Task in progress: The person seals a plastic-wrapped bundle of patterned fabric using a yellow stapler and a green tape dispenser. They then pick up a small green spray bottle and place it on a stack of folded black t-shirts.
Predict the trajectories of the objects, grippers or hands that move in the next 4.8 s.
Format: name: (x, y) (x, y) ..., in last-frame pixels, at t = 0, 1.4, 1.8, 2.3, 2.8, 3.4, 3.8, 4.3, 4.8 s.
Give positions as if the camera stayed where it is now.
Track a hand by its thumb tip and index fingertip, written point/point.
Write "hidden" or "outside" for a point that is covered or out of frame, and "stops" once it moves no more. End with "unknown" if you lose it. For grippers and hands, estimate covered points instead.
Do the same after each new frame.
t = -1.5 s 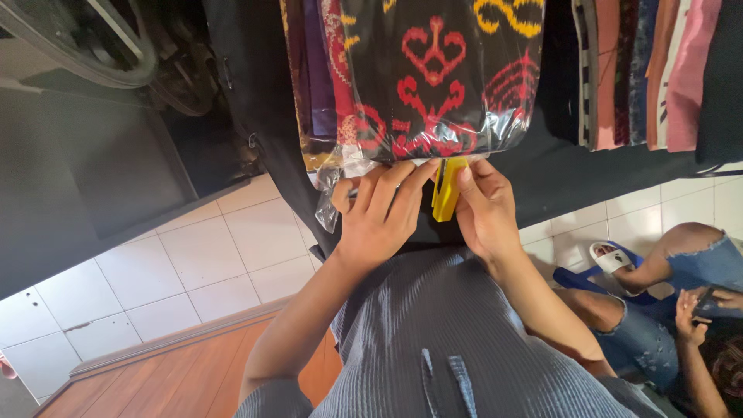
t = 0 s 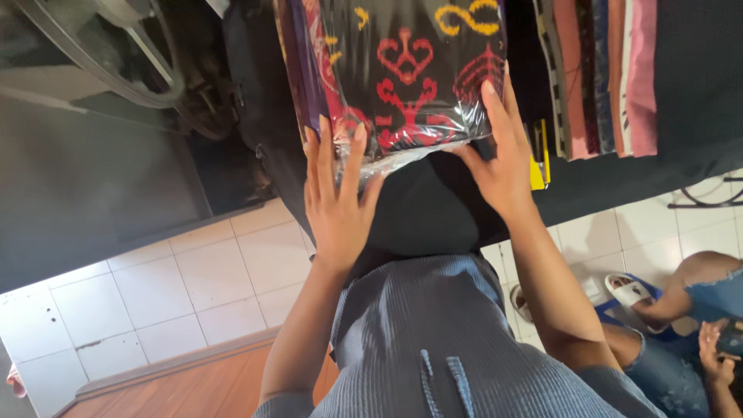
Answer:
plastic-wrapped bundle of patterned fabric: (392, 64) outside outside outside outside outside (366, 2) stops
left hand: (383, 172)/(359, 130) (399, 170)/(407, 136) (403, 139)/(451, 97) (442, 125)/(446, 80) (441, 107)/(475, 79) (441, 116)/(470, 83) (453, 113)/(482, 81) (450, 115)/(477, 83) (444, 105)/(488, 78)
right hand: (447, 145)/(488, 80) (450, 141)/(451, 127) (457, 133)/(452, 127) (467, 134)/(459, 128) (455, 128)/(460, 118) (438, 153)/(486, 112) (449, 151)/(467, 117) (455, 148)/(461, 130) (454, 156)/(464, 141)

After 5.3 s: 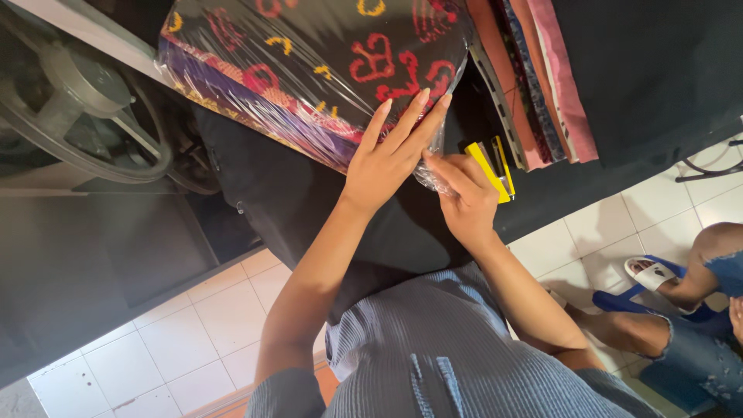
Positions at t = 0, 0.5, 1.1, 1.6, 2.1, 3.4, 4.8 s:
left hand: (413, 129)/(438, 95) (425, 133)/(444, 101) (417, 134)/(433, 103) (422, 125)/(425, 106) (418, 129)/(416, 125) (414, 133)/(432, 101) (417, 142)/(461, 111)
right hand: (436, 174)/(431, 156) (423, 170)/(440, 166) (419, 177)/(446, 143) (437, 163)/(436, 151) (425, 173)/(443, 148) (436, 153)/(436, 158) (429, 156)/(425, 150)

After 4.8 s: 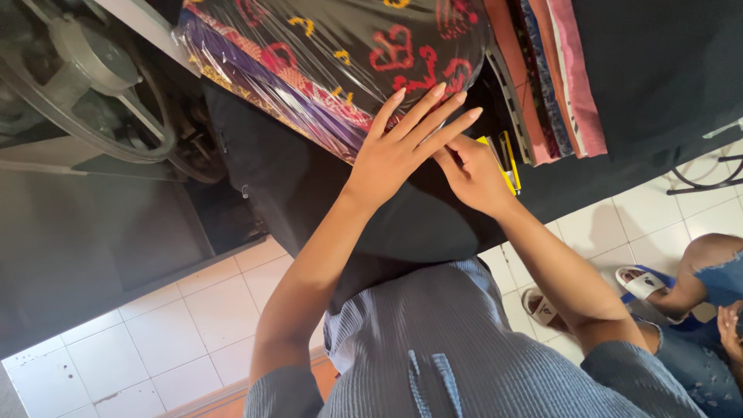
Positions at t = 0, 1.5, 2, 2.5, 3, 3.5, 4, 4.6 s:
plastic-wrapped bundle of patterned fabric: (333, 56) (347, 66) (350, 76) (358, 77) (351, 80) (356, 81) (352, 81) (349, 91)
left hand: (425, 135)/(471, 106) (391, 187)/(403, 179) (378, 188)/(383, 185) (379, 191)/(397, 184) (389, 188)/(394, 185) (392, 198)/(405, 187) (400, 189)/(408, 189) (367, 211)/(372, 203)
right hand: (435, 152)/(431, 146) (427, 187)/(416, 199) (393, 194)/(389, 173) (409, 184)/(403, 195) (395, 214)/(398, 191) (408, 195)/(401, 198) (410, 207)/(410, 195) (398, 204)/(395, 190)

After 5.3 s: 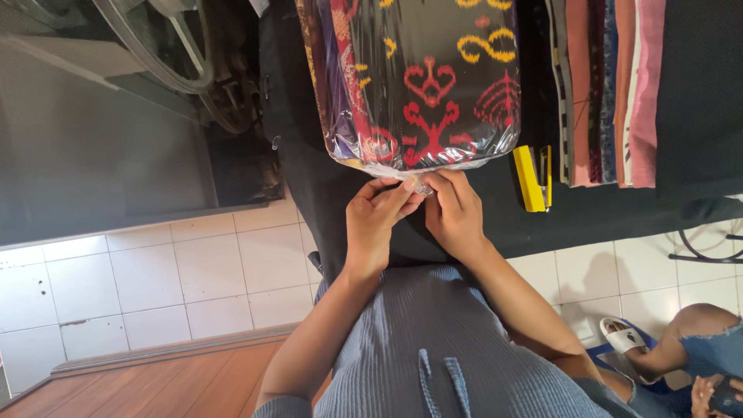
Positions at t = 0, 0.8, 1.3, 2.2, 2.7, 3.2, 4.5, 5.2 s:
plastic-wrapped bundle of patterned fabric: (410, 67) (407, 67) (410, 65) (408, 68) (407, 64) (409, 67) (412, 78) (409, 84)
left hand: (404, 185)/(400, 181) (403, 177)/(405, 187) (404, 197)/(397, 180) (404, 186)/(408, 173) (398, 189)/(408, 174) (412, 179)/(406, 171) (386, 199)/(407, 177) (393, 189)/(410, 178)
right hand: (432, 187)/(427, 175) (421, 188)/(420, 174) (426, 178)/(425, 176) (432, 200)/(432, 191) (426, 182)/(428, 173) (425, 202)/(427, 191) (423, 189)/(425, 181) (424, 192)/(427, 184)

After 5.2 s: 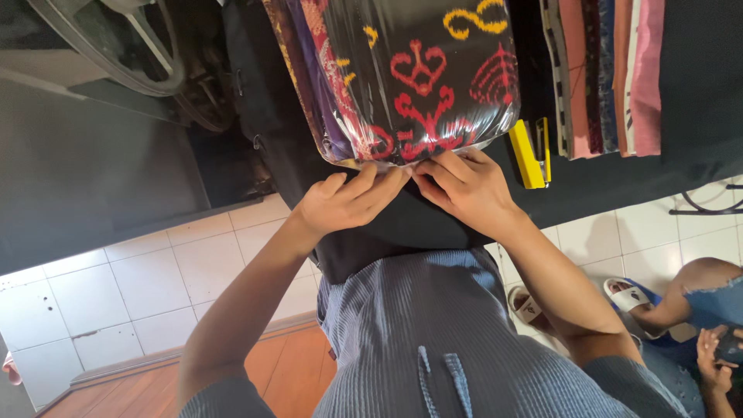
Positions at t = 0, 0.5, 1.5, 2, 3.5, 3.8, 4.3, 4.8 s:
plastic-wrapped bundle of patterned fabric: (392, 63) (397, 67) (394, 67) (393, 72) (400, 106) stops
yellow stapler: (531, 153) (531, 153) (531, 153) (505, 168) (417, 222) stops
left hand: (385, 176)/(402, 163) (388, 183)/(396, 166) (388, 170)/(396, 156) (389, 182)/(394, 169) (387, 206)/(391, 196) (388, 207)/(395, 195) (392, 204)/(397, 193) (379, 207)/(388, 192)
right hand: (418, 177)/(420, 168) (421, 186)/(425, 180) (423, 177)/(419, 167) (490, 181)/(514, 165) (419, 232)/(412, 209) (420, 227)/(412, 204) (423, 218)/(416, 202) (421, 228)/(415, 204)

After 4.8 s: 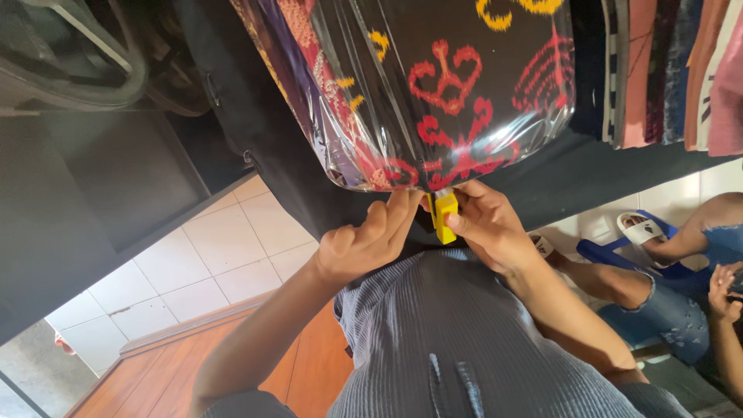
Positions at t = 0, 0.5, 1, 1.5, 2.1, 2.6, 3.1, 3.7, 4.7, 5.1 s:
plastic-wrapped bundle of patterned fabric: (414, 75) (418, 73) (419, 77) (412, 73) (402, 65) (402, 65) (399, 68) (401, 73) (397, 61) (389, 46)
yellow stapler: (443, 216) (434, 215) (436, 216) (444, 219) (466, 208) (464, 208) (458, 209) (455, 208) (477, 209) (465, 194)
left hand: (398, 200)/(407, 183) (403, 198)/(407, 178) (384, 207)/(413, 190) (399, 207)/(422, 192) (416, 195)/(436, 178) (420, 182)/(433, 164) (417, 188)/(428, 167) (427, 197)/(428, 180) (427, 182)/(438, 168) (424, 174)/(433, 156)
right hand: (448, 216)/(437, 188) (438, 210)/(428, 180) (439, 204)/(431, 184) (448, 216)/(440, 189) (473, 207)/(463, 173) (468, 208)/(461, 171) (458, 207)/(453, 176) (451, 205)/(446, 182) (480, 204)/(473, 171) (467, 185)/(457, 156)

